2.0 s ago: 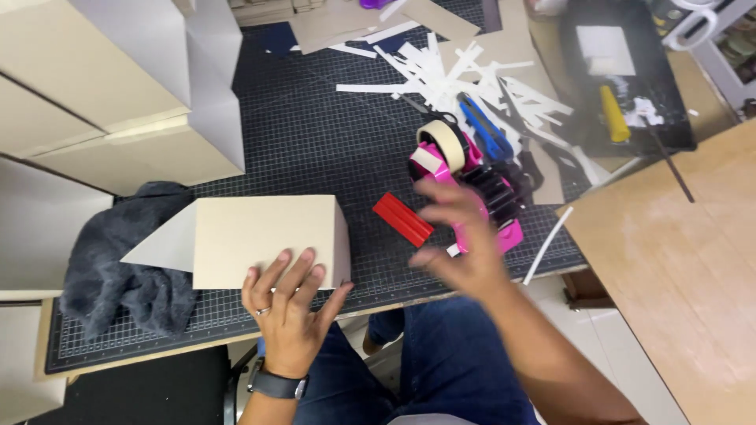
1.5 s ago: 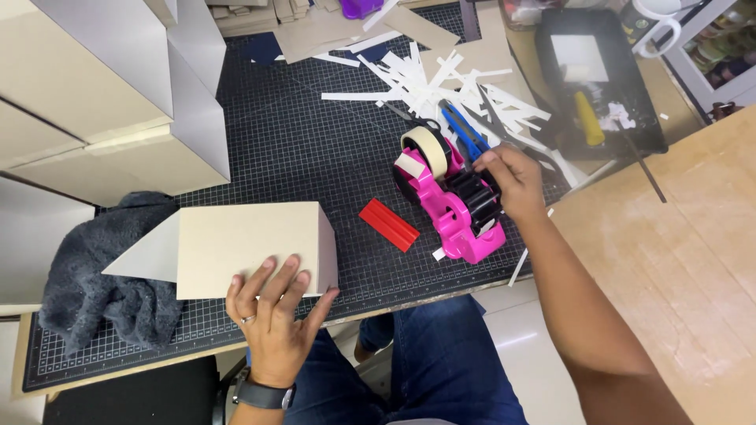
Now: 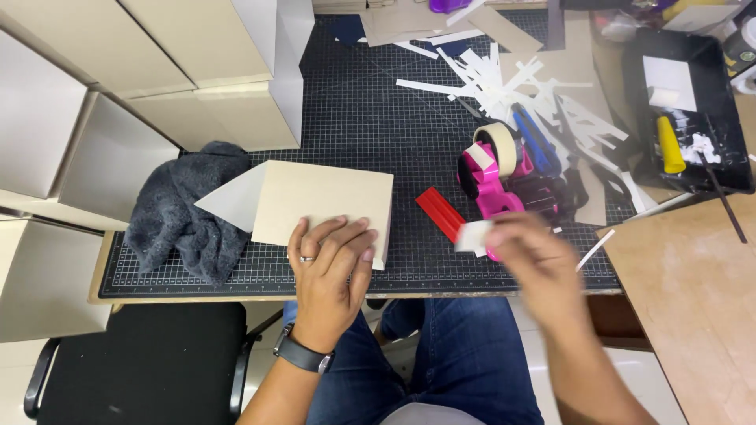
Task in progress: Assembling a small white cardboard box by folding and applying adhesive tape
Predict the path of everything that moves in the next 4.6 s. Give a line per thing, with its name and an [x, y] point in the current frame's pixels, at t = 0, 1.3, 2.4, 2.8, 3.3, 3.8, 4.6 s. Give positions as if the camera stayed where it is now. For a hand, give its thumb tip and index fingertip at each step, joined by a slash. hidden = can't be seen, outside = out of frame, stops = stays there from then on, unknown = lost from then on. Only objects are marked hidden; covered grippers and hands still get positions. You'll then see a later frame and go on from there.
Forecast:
short piece of masking tape: [474, 236] [382, 242] [383, 241] [381, 245] stops
left hand: [371, 249]/[377, 236] [371, 242]/[367, 226] [371, 268]/[375, 230] [369, 255]/[377, 229] [376, 253]/[380, 229] [373, 258]/[378, 230] [377, 262]/[379, 230]
right hand: [493, 243]/[488, 240] [400, 243]/[390, 241] [394, 241]/[393, 240] [388, 244]/[391, 252] [384, 240]/[385, 246] [383, 225]/[397, 224] [375, 229]/[393, 211]

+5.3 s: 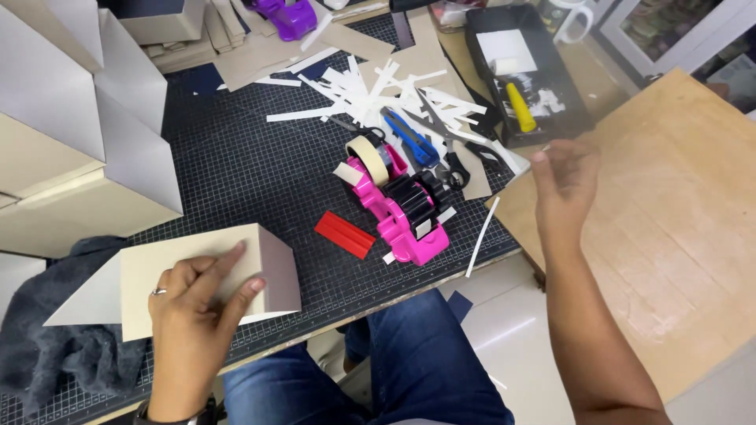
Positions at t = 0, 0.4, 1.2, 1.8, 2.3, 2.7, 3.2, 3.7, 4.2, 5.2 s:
white cardboard box: [195, 281] [196, 275] [190, 282] [184, 285] [185, 284] [180, 283] [178, 283] [182, 283] stops
short piece of masking tape: hidden hidden [411, 204] [412, 202] [280, 234] [270, 232] [267, 233] [271, 233] [268, 234] [261, 236]
left hand: [256, 285]/[241, 248] [252, 255]/[241, 257] [235, 255]/[247, 235] [236, 257]/[247, 231] [224, 246]/[244, 234] [237, 241]/[241, 232] [244, 248]/[241, 232] [249, 224]/[241, 227] [263, 236]/[242, 235] [250, 230]/[236, 232]
right hand: [539, 153]/[558, 146] [458, 175]/[444, 164] [405, 155]/[416, 169] [414, 196]/[419, 195] [289, 237]/[284, 233] [277, 232]/[272, 231] [276, 231]/[271, 230] [274, 228]/[275, 231] [271, 232]/[271, 235] [272, 228]/[280, 227]

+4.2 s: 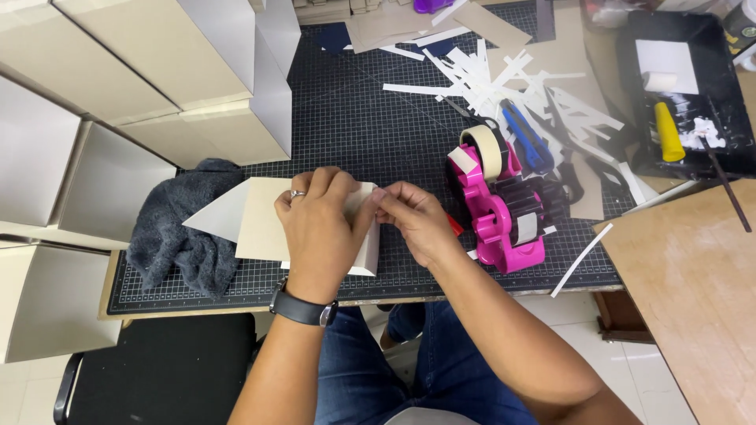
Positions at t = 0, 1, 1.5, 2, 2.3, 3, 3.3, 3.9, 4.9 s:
short piece of masking tape: hidden hidden hidden hidden [520, 203] [519, 196] [473, 189] [377, 218] [373, 220]
left hand: [377, 198]/[358, 192] [366, 189]/[352, 187] [353, 168]/[355, 156] [346, 215]/[356, 204] [344, 218]/[356, 207] [341, 215]/[351, 211] [340, 214]/[351, 206] [348, 213]/[352, 202] [360, 212]/[353, 202]
right hand: [377, 196]/[375, 198] [377, 193]/[381, 194] [390, 238]/[402, 225] [560, 172]/[540, 178] [537, 166]/[539, 184] [526, 193]/[539, 193] [488, 195]/[486, 191] [393, 221]/[388, 219] [386, 222]/[382, 221]

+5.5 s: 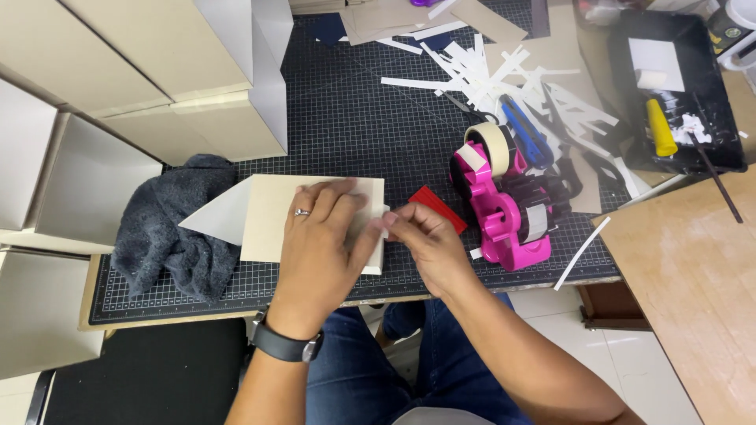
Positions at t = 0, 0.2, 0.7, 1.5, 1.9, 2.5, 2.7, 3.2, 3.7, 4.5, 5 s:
white cardboard box: [304, 222] [306, 220] [308, 220] [306, 226] [300, 222] [308, 213] [303, 219] [294, 224] [310, 244] [304, 241] [315, 251]
red plastic scraper: [439, 208] [439, 208] [439, 208] [416, 217] [384, 208] [360, 260] [390, 186] [408, 176] [375, 227] [341, 258] [352, 183]
left hand: [377, 223]/[365, 202] [386, 222]/[367, 206] [385, 234]/[367, 201] [359, 314]/[359, 297] [394, 230]/[388, 224] [392, 249]/[387, 250] [387, 235]/[389, 244] [374, 232]/[377, 235] [382, 287]/[388, 265] [370, 298]/[371, 308] [359, 308]/[362, 277]
right hand: [386, 219]/[387, 222] [383, 220]/[391, 226] [393, 202]/[404, 206] [435, 233]/[420, 202] [385, 220]/[381, 193] [371, 266]/[348, 235] [401, 199]/[386, 160] [408, 186]/[412, 140] [385, 230]/[388, 194] [380, 260]/[356, 236] [364, 189]/[360, 146]

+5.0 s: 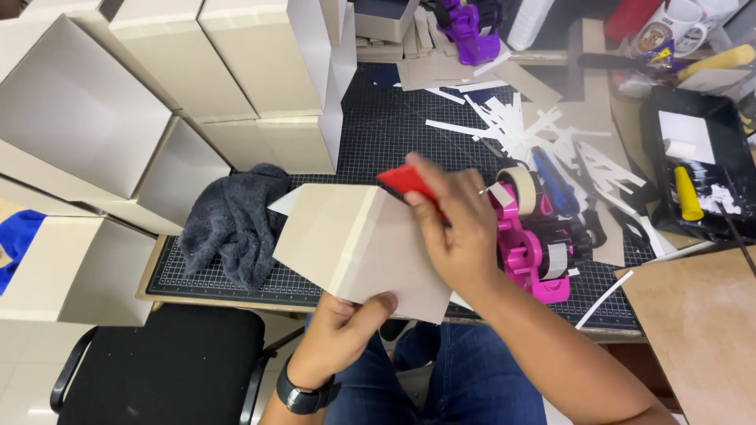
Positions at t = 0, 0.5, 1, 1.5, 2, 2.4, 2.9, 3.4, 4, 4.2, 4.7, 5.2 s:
white cardboard box: [360, 246] [361, 252] [370, 264] [370, 263] [315, 210] [371, 215] [363, 236] [367, 241] [369, 242] [369, 240] [370, 242] [372, 247]
red plastic scraper: [408, 184] [379, 210] [392, 217] [426, 183] [476, 225] [451, 233] [449, 243] hidden hidden hidden hidden hidden
left hand: [391, 297]/[396, 272] [390, 298]/[396, 278] [392, 313]/[391, 303] [396, 318]/[400, 310] [404, 300]/[413, 269] [404, 301]/[424, 264] [421, 279]/[421, 250] [421, 275]/[419, 258] stops
right hand: [413, 193]/[417, 159] [409, 214]/[398, 186] [422, 230]/[423, 196] [429, 192]/[441, 152] [477, 220]/[481, 208] [440, 232]/[441, 214] [438, 243]/[440, 227] [433, 252]/[436, 233] [440, 251]/[439, 234] stops

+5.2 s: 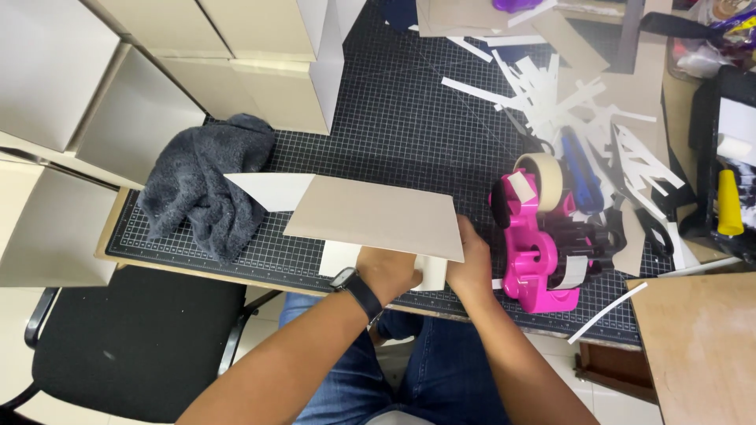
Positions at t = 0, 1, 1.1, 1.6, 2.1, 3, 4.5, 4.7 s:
white cardboard box: [364, 224] [357, 253] [356, 254] [361, 219] [343, 228] [361, 206] [363, 229] [363, 229]
left hand: [416, 264]/[411, 243] [442, 379]/[427, 351] [406, 307]/[440, 235] [334, 194]/[333, 172] [268, 232]/[256, 202] [401, 292]/[393, 235] [437, 208]/[399, 214] [437, 207]/[402, 217]
right hand: [441, 241]/[444, 219] [435, 328]/[448, 287] [412, 318]/[441, 277] [465, 248]/[485, 220] [440, 182]/[422, 165] [409, 287]/[413, 276] outside outside

